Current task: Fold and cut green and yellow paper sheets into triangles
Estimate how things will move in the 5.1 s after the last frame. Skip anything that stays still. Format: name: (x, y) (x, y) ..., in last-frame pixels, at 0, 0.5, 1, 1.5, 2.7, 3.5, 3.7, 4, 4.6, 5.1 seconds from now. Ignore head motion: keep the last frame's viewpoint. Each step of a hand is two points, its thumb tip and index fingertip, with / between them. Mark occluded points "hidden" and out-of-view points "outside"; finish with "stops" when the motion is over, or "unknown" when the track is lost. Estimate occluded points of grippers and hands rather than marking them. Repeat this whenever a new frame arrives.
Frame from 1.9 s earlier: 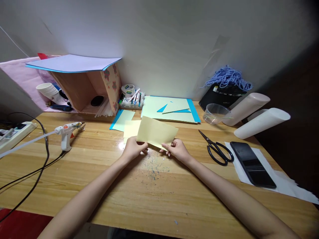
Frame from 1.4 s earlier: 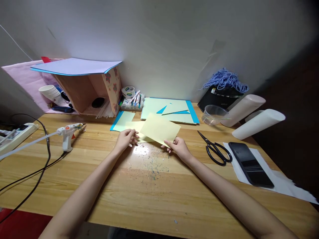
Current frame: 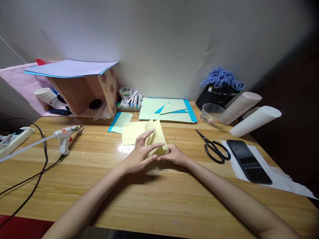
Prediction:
yellow paper sheet: (157, 137) (157, 137) (155, 141) (160, 139) (158, 144) (159, 144) (159, 141) (161, 141) (162, 142) (163, 135)
left hand: (158, 155)/(163, 146) (160, 163)/(166, 146) (150, 147)/(152, 144) (156, 157)/(159, 143) (152, 136)/(153, 132) (151, 136)/(153, 132) (148, 135)/(152, 133) (153, 138)/(154, 130) stops
right hand: (158, 159)/(159, 157) (158, 163)/(155, 157) (160, 149)/(163, 157) (171, 133)/(169, 130) (172, 135)/(170, 132) (171, 139)/(167, 137) (171, 135)/(170, 136) (172, 134)/(171, 134) (174, 140)/(170, 137) (173, 134)/(172, 134)

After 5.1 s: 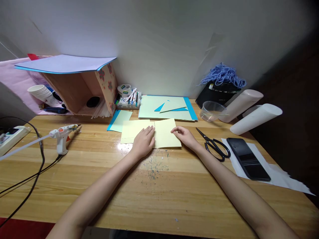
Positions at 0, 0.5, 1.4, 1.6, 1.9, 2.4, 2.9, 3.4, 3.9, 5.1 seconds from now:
yellow paper sheet: (163, 133) (167, 135) (170, 135) (172, 135) (170, 134) (163, 133) (161, 135) (163, 137) (160, 136) (165, 131)
yellow paper half-sheet: hidden (150, 137) (150, 138) (150, 138) (150, 137) (144, 136) (147, 139) (148, 143) (173, 145) (150, 131)
stack of small yellow paper sheets: (131, 131) (131, 131) (131, 131) (131, 131) (131, 131) (131, 131) (131, 131) (131, 131) (131, 131) (146, 137)
right hand: (174, 133)/(172, 133) (175, 136)/(171, 134) (178, 143)/(173, 145) (179, 142)/(175, 144) (178, 139)/(173, 140) (170, 142)/(166, 141) (169, 143)/(164, 142) (168, 139)/(168, 130) (169, 135)/(169, 136) (174, 130)/(171, 129)

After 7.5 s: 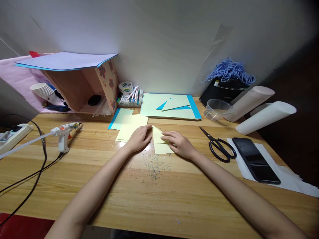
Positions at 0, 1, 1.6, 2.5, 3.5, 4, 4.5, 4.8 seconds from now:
right hand: (170, 142)/(161, 139) (170, 142)/(161, 140) (169, 142)/(161, 140) (170, 142)/(161, 140) (168, 143)/(165, 141) (171, 140)/(177, 145) (174, 138)/(175, 143) (172, 139)/(173, 143)

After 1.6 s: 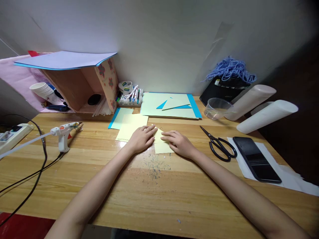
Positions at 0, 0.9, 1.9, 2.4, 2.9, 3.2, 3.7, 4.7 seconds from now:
right hand: (170, 142)/(161, 140) (170, 142)/(161, 140) (168, 143)/(165, 140) (172, 139)/(178, 144) (174, 138)/(175, 142) (173, 139)/(174, 142) (173, 138)/(175, 142) (168, 141)/(167, 138)

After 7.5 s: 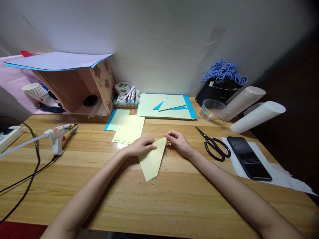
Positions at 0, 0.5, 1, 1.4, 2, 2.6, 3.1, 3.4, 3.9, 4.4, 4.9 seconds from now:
yellow paper sheet: (152, 158) (151, 157) (151, 158) (152, 154) (158, 145) (158, 144) (157, 140) (160, 142) (161, 149) (161, 147) (164, 143)
left hand: (157, 146)/(154, 149) (157, 141)/(153, 147) (157, 143)/(153, 148) (156, 139)/(153, 145) (154, 136)/(153, 136) (151, 133)/(149, 135) (148, 130)/(146, 132) (150, 133)/(149, 133) (155, 139)/(159, 138) (153, 138)/(153, 140) (147, 134)/(147, 135)
right hand: (166, 136)/(165, 137) (161, 148)/(163, 145) (161, 143)/(163, 145) (163, 140)/(162, 146) (164, 138)/(165, 139) (167, 137)/(168, 139) (169, 132)/(168, 133) (168, 134)/(167, 135) (165, 138)/(164, 139) (167, 137)/(166, 138) (171, 132)/(171, 133)

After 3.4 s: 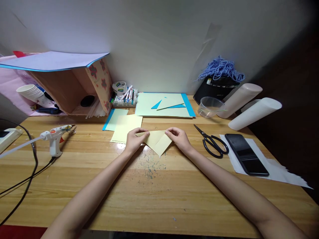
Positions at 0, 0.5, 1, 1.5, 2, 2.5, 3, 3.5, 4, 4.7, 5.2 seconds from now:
yellow paper sheet: (158, 141) (159, 148) (159, 146) (162, 142) (165, 138) (168, 128) (165, 130) (175, 131) stops
yellow paper half-sheet: (127, 127) (127, 127) (127, 127) (127, 127) (127, 127) (130, 129) (129, 130) (148, 140) (156, 135) (158, 141) (156, 145)
left hand: (148, 132)/(148, 132) (153, 138)/(157, 137) (151, 137)/(151, 139) (146, 133)/(145, 135) (141, 131)/(141, 133) (129, 125)/(123, 123) (132, 126)/(126, 124) (149, 132)/(149, 129) (147, 134)/(150, 129) (149, 138)/(148, 132) (145, 133)/(147, 131)
right hand: (166, 132)/(166, 134) (164, 137)/(163, 137) (165, 136)/(164, 137) (170, 130)/(169, 132) (174, 128)/(175, 129) (180, 125)/(179, 123) (173, 131)/(172, 123) (163, 137)/(158, 136) (169, 131)/(170, 136) (167, 137)/(162, 130) (165, 144)/(157, 143)

